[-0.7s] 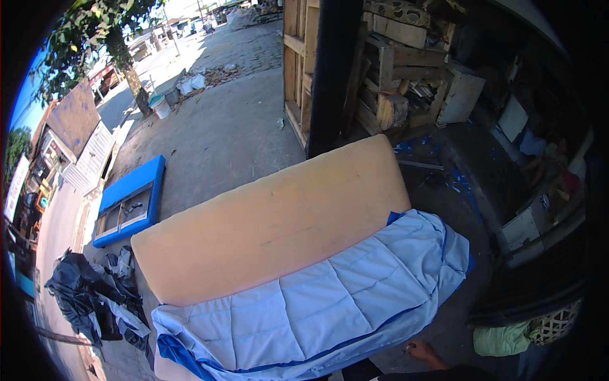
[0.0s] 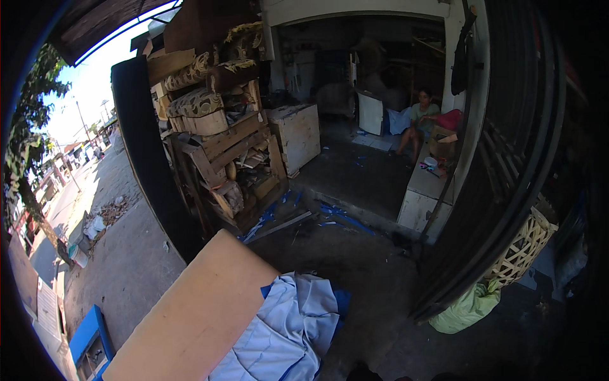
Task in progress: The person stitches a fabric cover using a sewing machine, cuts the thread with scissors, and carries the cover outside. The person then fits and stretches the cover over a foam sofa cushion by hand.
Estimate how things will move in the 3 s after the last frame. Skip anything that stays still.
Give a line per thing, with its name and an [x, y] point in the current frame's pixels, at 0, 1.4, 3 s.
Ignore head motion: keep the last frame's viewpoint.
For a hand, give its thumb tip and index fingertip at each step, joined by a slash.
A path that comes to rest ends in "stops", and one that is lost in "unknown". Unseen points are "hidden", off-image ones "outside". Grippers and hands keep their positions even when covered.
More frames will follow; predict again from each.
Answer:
orange strap: hidden [242, 178] [226, 175]
left hand: outside [328, 250]/[331, 253] [247, 179]/[247, 182]
right hand: outside [400, 241]/[402, 245] [305, 160]/[306, 160]

